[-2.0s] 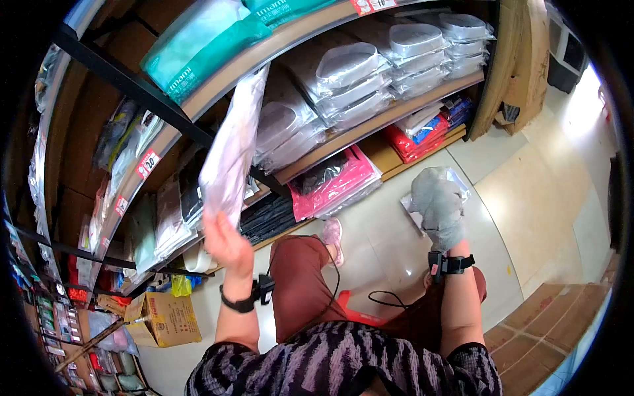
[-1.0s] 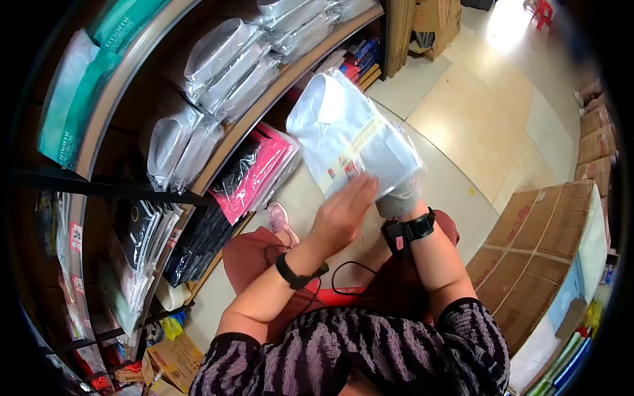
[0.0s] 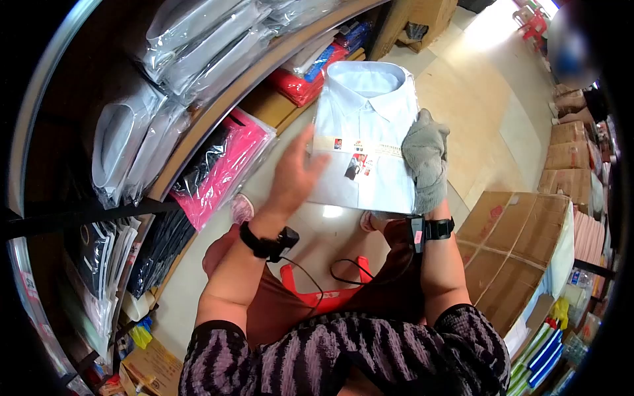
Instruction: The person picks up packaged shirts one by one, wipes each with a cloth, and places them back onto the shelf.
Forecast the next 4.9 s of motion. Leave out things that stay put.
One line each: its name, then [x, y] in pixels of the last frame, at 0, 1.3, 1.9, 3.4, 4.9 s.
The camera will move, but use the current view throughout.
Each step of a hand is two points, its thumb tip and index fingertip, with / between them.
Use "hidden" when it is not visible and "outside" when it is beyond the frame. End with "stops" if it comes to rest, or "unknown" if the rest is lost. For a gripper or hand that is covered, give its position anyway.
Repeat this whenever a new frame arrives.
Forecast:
grey cleaning cloth: [427, 158] [408, 167] [420, 160] [403, 175] [455, 159]
packaged white shirt: [365, 137] [353, 184] [355, 169] [329, 133] [368, 135]
left hand: [330, 158]/[315, 132] [337, 172]/[342, 150] [324, 155]/[335, 157] [296, 127]/[320, 128] [351, 149]/[353, 131]
right hand: [421, 138]/[421, 130] [394, 135]/[393, 124] [406, 136]/[410, 125] [383, 143]/[384, 134] [457, 135]/[456, 137]

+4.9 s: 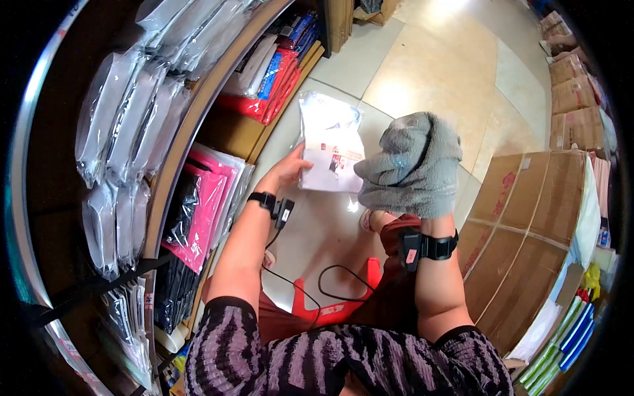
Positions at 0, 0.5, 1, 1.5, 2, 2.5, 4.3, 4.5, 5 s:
grey cleaning cloth: [414, 165] [391, 149] [355, 161] [337, 213] [329, 205] [285, 297] [342, 193] [358, 193] [363, 197]
packaged white shirt: [331, 144] [324, 137] [309, 149] stops
packaged white shirt: [101, 226] [101, 226] [101, 226] [101, 226] [82, 252] [181, 277] [301, 185] [311, 193] [325, 237]
left hand: [314, 165]/[315, 142] [296, 152]/[291, 138] [292, 157]/[286, 140] [104, 254]/[79, 246] [98, 325]/[91, 317] [267, 335]/[264, 328] [287, 202]/[285, 172] [298, 216]/[292, 176] [314, 264]/[326, 226]
right hand: [410, 132]/[411, 134] [372, 151]/[380, 132] [335, 159]/[340, 141] [324, 163]/[320, 184] [309, 196]/[318, 194] [252, 312]/[231, 284] [315, 168]/[306, 151] [330, 169]/[326, 150] [333, 170]/[331, 159]

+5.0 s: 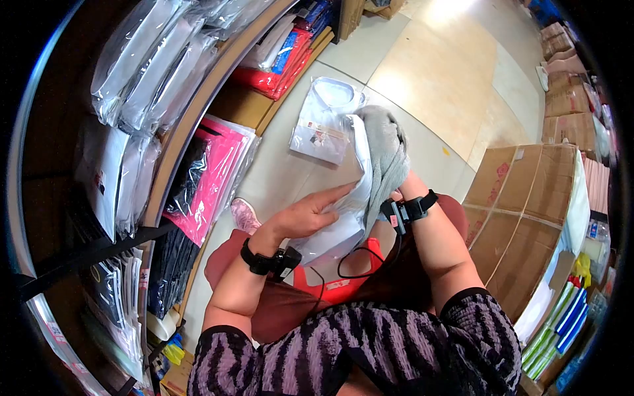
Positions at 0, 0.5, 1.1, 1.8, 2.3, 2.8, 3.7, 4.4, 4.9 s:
grey cleaning cloth: [385, 156] [403, 149] [417, 161] [399, 136] [396, 145] [392, 155] [392, 163] [437, 132] [421, 131]
packaged white shirt: [345, 198] [339, 189] [338, 151] [348, 173] [358, 147] [308, 125] [344, 209] [304, 152] [330, 114]
left hand: [339, 220]/[351, 183] [320, 209]/[327, 171] [294, 164]/[287, 132] [357, 187]/[355, 162] [319, 146]/[306, 127] [272, 140]/[257, 136] [299, 185]/[304, 167] [282, 162]/[280, 154] [308, 112]/[309, 109]
right hand: [359, 129]/[357, 121] [384, 119]/[391, 113] [388, 121]/[382, 100] [376, 143]/[374, 118] [338, 188]/[321, 178] [359, 160]/[361, 132] [377, 167]/[363, 149] [423, 118]/[428, 101] [410, 115]/[419, 98]

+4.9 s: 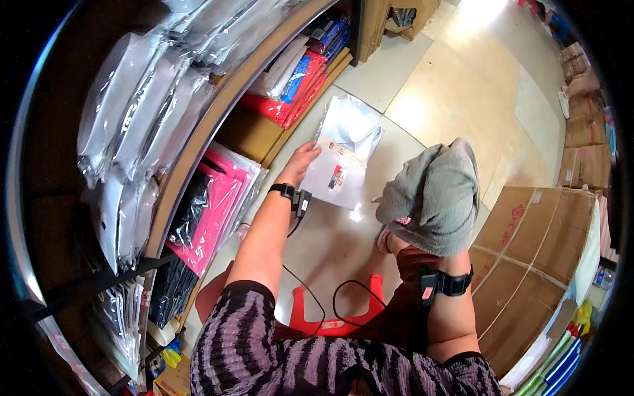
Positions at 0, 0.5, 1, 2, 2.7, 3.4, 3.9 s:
grey cleaning cloth: [434, 198] [405, 189] [367, 240] [369, 243] [302, 276] [398, 259] [405, 199]
packaged white shirt: [342, 151] [340, 148] [329, 173] stops
packaged white shirt: [107, 218] [107, 218] [107, 218] [67, 221] [183, 276] [312, 236] [275, 191]
left hand: [319, 148]/[319, 144] [310, 150]/[300, 142] [240, 197]/[234, 177] [75, 281]/[67, 267] [263, 347]/[258, 339] [254, 252]/[275, 242] [247, 221]/[240, 193]
right hand: [424, 179]/[437, 157] [383, 187]/[391, 174] [347, 240]/[351, 233] [356, 238]/[362, 238] [274, 270]/[259, 246] [374, 235]/[371, 228] [383, 172]/[389, 155]

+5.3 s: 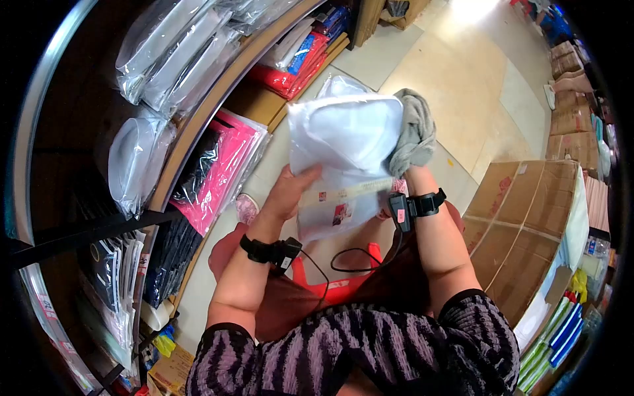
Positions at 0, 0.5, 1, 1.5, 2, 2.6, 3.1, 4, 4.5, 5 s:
grey cleaning cloth: [414, 132] [334, 168] [391, 137] [401, 138] [336, 191] [364, 148] [389, 152] [361, 182] [359, 173] [364, 172]
packaged white shirt: [344, 160] [306, 105] [308, 128] [335, 131] [337, 118] [348, 219] [342, 172] [294, 146] [283, 129] [288, 130]
left hand: [317, 167]/[320, 154] [294, 134]/[311, 129] [281, 133]/[306, 125] [298, 136]/[277, 124] [312, 149]/[320, 138] [344, 206]/[357, 172] [327, 187]/[333, 158] [280, 138]/[277, 124] [268, 135]/[265, 125] [268, 133]/[261, 121]
right hand: [395, 122]/[401, 104] [324, 187]/[323, 171] [373, 129]/[378, 113] [380, 134]/[385, 113] [337, 181]/[330, 164] [359, 134]/[366, 106] [386, 118]/[387, 107] [354, 162]/[345, 160] [365, 152]/[348, 151] [369, 147]/[359, 145]

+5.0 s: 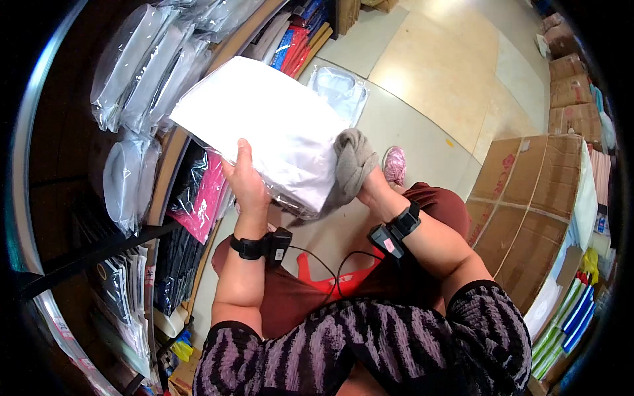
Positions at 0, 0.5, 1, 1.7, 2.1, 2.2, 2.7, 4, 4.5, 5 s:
grey cleaning cloth: [351, 166] [321, 210] [342, 158] [386, 141] [391, 131] [397, 134] [428, 109] [368, 119] [346, 135] [325, 180]
packaged white shirt: [266, 134] [254, 129] [273, 111] [338, 114] [332, 119] [318, 119] [322, 93] [305, 134] stops
packaged white shirt: [126, 181] [126, 181] [126, 181] [126, 181] [126, 181] [126, 181] [126, 181] [126, 181] [126, 181] [151, 224]
left hand: [243, 140]/[237, 128] [248, 141]/[244, 129] [295, 150]/[279, 124] [294, 158]/[268, 143] [290, 160]/[294, 147] [283, 159]/[284, 146] [294, 124]/[294, 115] [241, 143]/[231, 128] [112, 199]/[106, 194] [188, 330]/[173, 326]
right hand: [353, 140]/[343, 138] [317, 193]/[306, 197] [326, 179]/[320, 158] [393, 110]/[384, 105] [399, 104]/[391, 101] [412, 101]/[404, 98] [449, 99]/[440, 91] [401, 110]/[388, 99] [368, 108]/[352, 98] [329, 153]/[306, 142]

